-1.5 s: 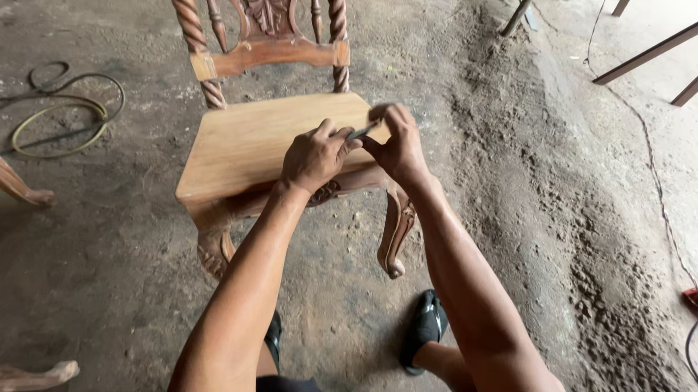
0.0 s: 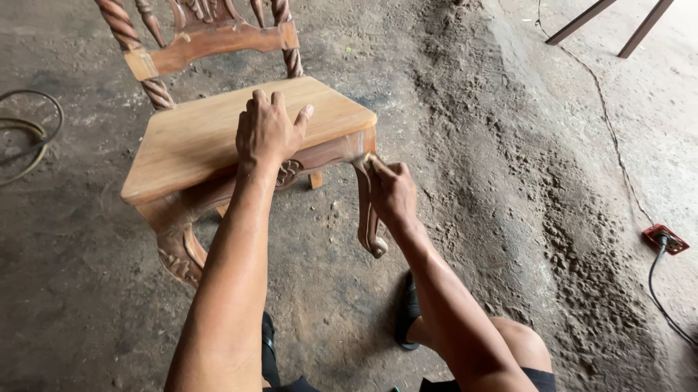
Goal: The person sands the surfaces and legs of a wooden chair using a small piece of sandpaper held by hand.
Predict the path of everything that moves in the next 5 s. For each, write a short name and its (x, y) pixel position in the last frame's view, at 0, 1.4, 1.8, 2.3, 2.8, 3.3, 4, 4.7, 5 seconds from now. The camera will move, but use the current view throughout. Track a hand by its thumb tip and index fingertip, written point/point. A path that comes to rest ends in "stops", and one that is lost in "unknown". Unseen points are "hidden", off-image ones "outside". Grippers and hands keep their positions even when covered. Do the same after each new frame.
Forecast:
carved wooden chair: (245, 147) (247, 143) (251, 137) (250, 136) stops
small folded piece of sandpaper: (373, 162) (362, 151) (367, 168) (367, 142) (364, 154) (366, 164) (359, 169) (386, 160) (357, 164)
left hand: (311, 108)/(277, 99) (310, 117)/(279, 107) (312, 111)/(281, 103) (308, 107)/(277, 101) (307, 105)/(274, 98) (304, 118)/(277, 113) (297, 110)/(268, 106) stops
right hand: (368, 173)/(369, 157) (360, 158)/(363, 150) (367, 171)/(366, 164) (366, 156)/(370, 144) (367, 158)/(366, 137) (369, 178)/(365, 155) (363, 170)/(364, 151) (383, 155)/(388, 168) (356, 168)/(354, 172)

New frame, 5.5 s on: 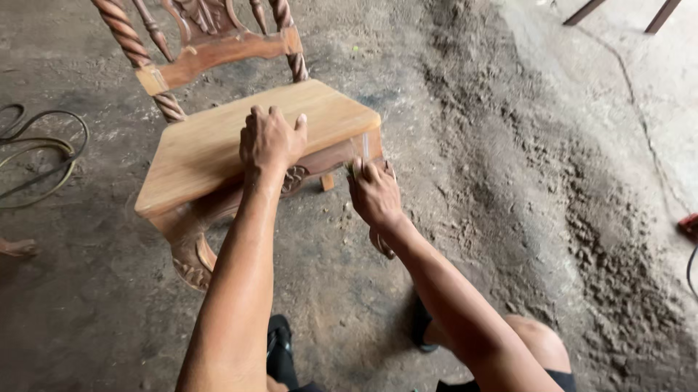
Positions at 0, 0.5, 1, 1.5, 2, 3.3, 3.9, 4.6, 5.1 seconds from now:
carved wooden chair: (251, 144) (250, 146) (253, 148) (250, 152) (254, 159) (241, 151) (252, 152) stops
small folded piece of sandpaper: (352, 169) (368, 169) (369, 161) (392, 203) (389, 207) (412, 185) (392, 180) (400, 212) (400, 167)
left hand: (303, 119)/(276, 118) (304, 119)/(278, 120) (308, 126)/(281, 122) (298, 107)/(271, 104) (298, 122)/(273, 125) (292, 112)/(265, 113) stops
right hand: (349, 175)/(353, 160) (363, 175)/(368, 180) (367, 172)/(369, 168) (380, 205)/(382, 208) (381, 212)/(379, 217) (411, 187)/(408, 189) (387, 189)/(389, 175) (397, 219)/(392, 216) (399, 183)/(393, 187)

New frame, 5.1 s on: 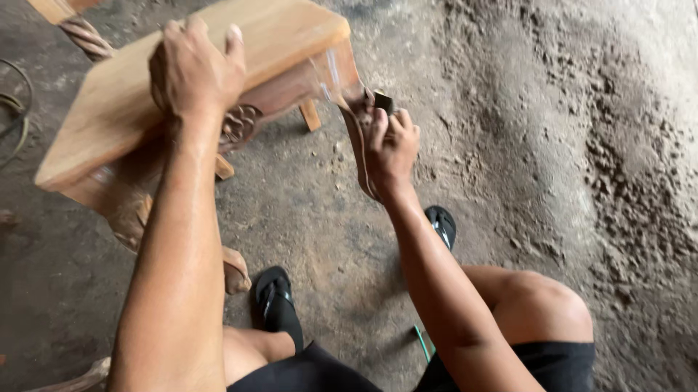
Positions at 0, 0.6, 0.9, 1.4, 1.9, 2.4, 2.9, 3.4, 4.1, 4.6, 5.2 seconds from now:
carved wooden chair: (196, 98) (198, 104) (199, 102) (202, 101) (197, 108) (192, 112) (194, 112) (175, 105) (178, 94) (161, 100) (167, 116)
small folded piece of sandpaper: (383, 105) (374, 152) (383, 150) (379, 181) (372, 213) (386, 183) (402, 194) (369, 200) (267, 62) (166, 48) (321, 139)
left hand: (235, 39)/(202, 38) (232, 36)/(201, 34) (238, 31)/(206, 25) (243, 30)/(214, 32) (282, 73)/(234, 66) (276, 68)/(232, 50) (263, 70)/(241, 72) (262, 53)/(224, 39) (260, 67)/(248, 35) (165, 49)/(161, 26) (325, 154)/(334, 164)
right hand: (382, 125)/(376, 130) (373, 165)/(370, 164) (380, 170)/(376, 166) (379, 187)/(376, 174) (379, 202)/(384, 208) (383, 184)/(386, 186) (397, 205)/(389, 213) (389, 189)/(377, 191) (330, 34)/(339, 27) (298, 131)/(332, 84) (296, 98)/(317, 99)

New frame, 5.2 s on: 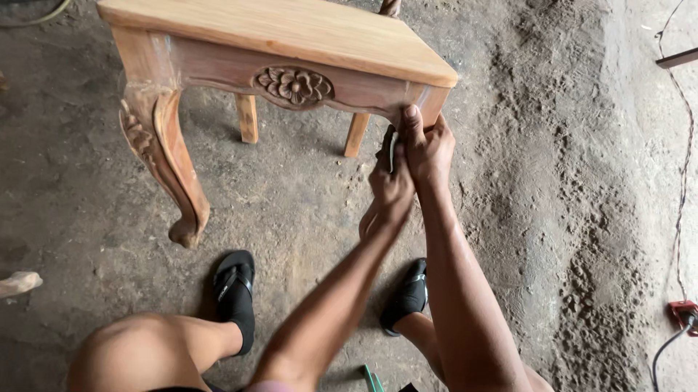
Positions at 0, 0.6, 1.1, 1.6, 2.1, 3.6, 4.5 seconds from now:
carved wooden chair: (284, 65) (294, 46) (250, 108) (280, 73) (247, 104) (295, 56) (298, 53)
small folded piece of sandpaper: (390, 147) (369, 218) (357, 216) (369, 220) (369, 211) (389, 139) (392, 196)
left hand: (391, 163)/(388, 173) (381, 209)/(383, 209) (360, 219)/(375, 227) (376, 227)/(362, 212) (375, 214)/(361, 197) (400, 163)/(401, 151) (399, 184)/(399, 169)
right hand: (413, 107)/(417, 113) (416, 90)/(423, 96) (416, 80)/(420, 96) (418, 74)/(421, 90) (419, 70)/(423, 84) (442, 79)/(422, 101) (457, 89)/(427, 118)

